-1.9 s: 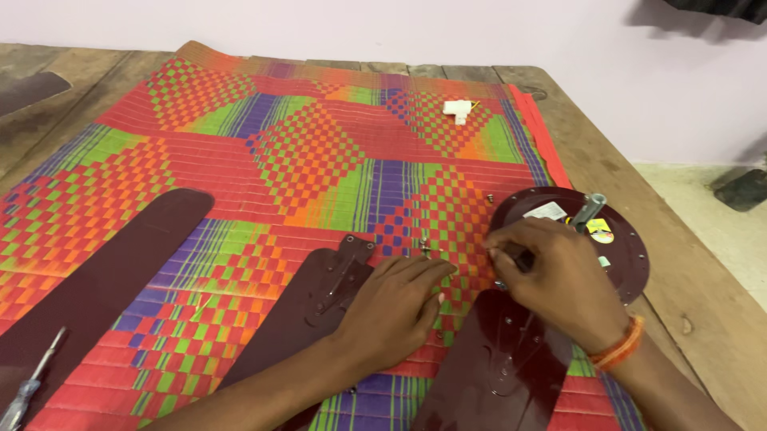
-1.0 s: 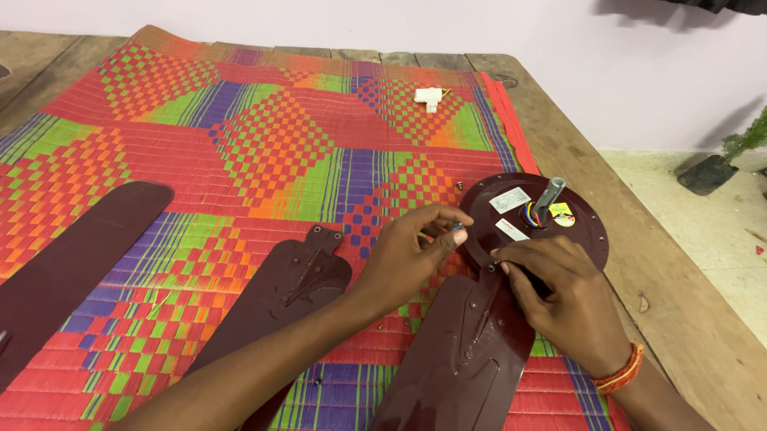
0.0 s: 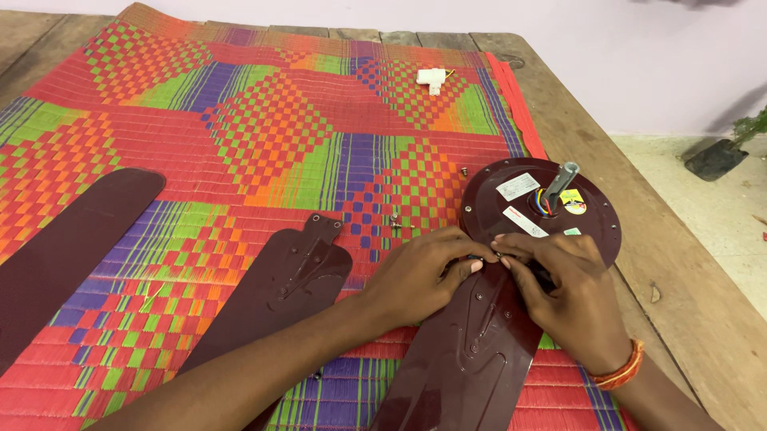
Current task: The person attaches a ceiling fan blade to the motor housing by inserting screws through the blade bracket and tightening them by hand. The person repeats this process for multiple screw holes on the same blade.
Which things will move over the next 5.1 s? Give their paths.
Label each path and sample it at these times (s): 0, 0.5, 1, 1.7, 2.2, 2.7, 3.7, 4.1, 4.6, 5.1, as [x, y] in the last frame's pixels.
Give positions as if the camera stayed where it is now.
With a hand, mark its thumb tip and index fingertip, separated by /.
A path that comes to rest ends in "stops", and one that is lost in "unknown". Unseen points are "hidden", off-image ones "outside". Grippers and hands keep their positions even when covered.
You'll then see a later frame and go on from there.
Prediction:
right hand: [507, 266]/[503, 239] [508, 267]/[504, 249] [507, 263]/[506, 250] [520, 252]/[519, 233] [515, 255]/[517, 242] [518, 253]/[525, 237] [513, 261]/[516, 245] [512, 256]/[515, 242] [510, 260]/[507, 247] [511, 259]/[506, 243]

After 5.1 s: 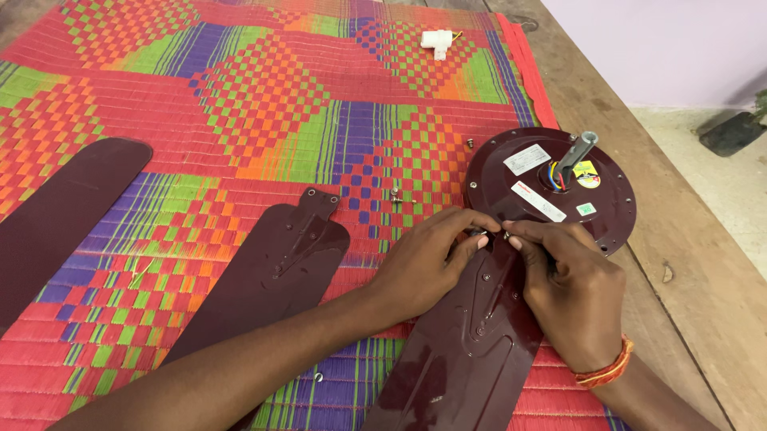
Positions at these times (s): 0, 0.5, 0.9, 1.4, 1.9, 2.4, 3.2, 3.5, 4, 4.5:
small blue-topped screwdriver: [477, 232] [477, 231] [476, 231] [489, 229] [522, 232] [540, 210] [534, 208] [533, 207] [532, 212] hidden
left hand: [482, 238]/[492, 226] [485, 244]/[492, 230] [484, 242]/[490, 231] [486, 234]/[490, 205] [521, 234]/[537, 212] [542, 219]/[562, 196] [520, 210]/[538, 193] [519, 214]/[540, 192] [501, 208]/[545, 194] [489, 208]/[556, 197]
right hand: [518, 237]/[514, 219] [515, 238]/[516, 220] [510, 239]/[514, 223] [519, 241]/[517, 216] [517, 243]/[527, 215] [532, 227]/[539, 216] stops

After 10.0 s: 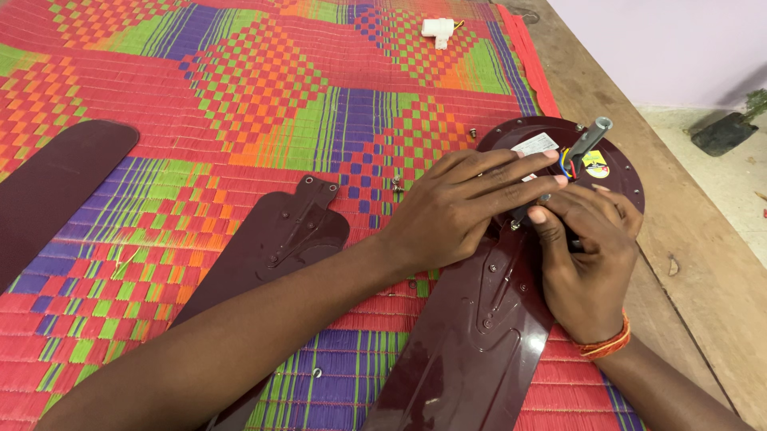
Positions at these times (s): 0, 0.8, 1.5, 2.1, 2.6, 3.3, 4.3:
left hand: [488, 198]/[558, 175] [493, 198]/[560, 173] [496, 203]/[556, 175] [497, 201]/[562, 180] [503, 209]/[563, 187] [496, 203]/[562, 180] [512, 216]/[570, 198]
right hand: [531, 211]/[538, 198] [535, 206]/[559, 158] [529, 205]/[541, 174] [533, 213]/[536, 194] [528, 219]/[541, 199] [532, 218]/[539, 200] [533, 212]/[547, 227]

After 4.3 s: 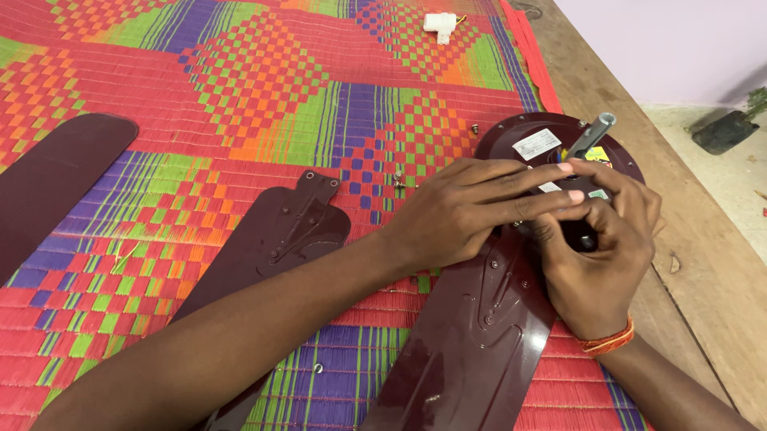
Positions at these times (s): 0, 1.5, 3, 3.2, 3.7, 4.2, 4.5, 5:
left hand: [515, 214]/[573, 195] [496, 202]/[566, 181] [505, 203]/[560, 189] [504, 205]/[561, 188] [505, 205]/[563, 194] [508, 204]/[563, 191] stops
right hand: [535, 209]/[549, 225] [533, 206]/[542, 200] [529, 208]/[549, 213] [532, 207]/[546, 207] stops

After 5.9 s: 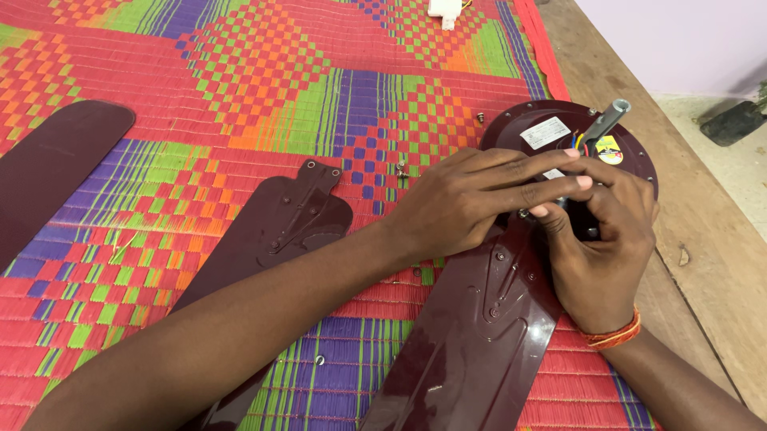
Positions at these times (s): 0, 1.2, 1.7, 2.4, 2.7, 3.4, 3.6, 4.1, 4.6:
right hand: [531, 202]/[555, 198] [537, 197]/[558, 196] [538, 197]/[556, 200] [545, 194]/[554, 191] stops

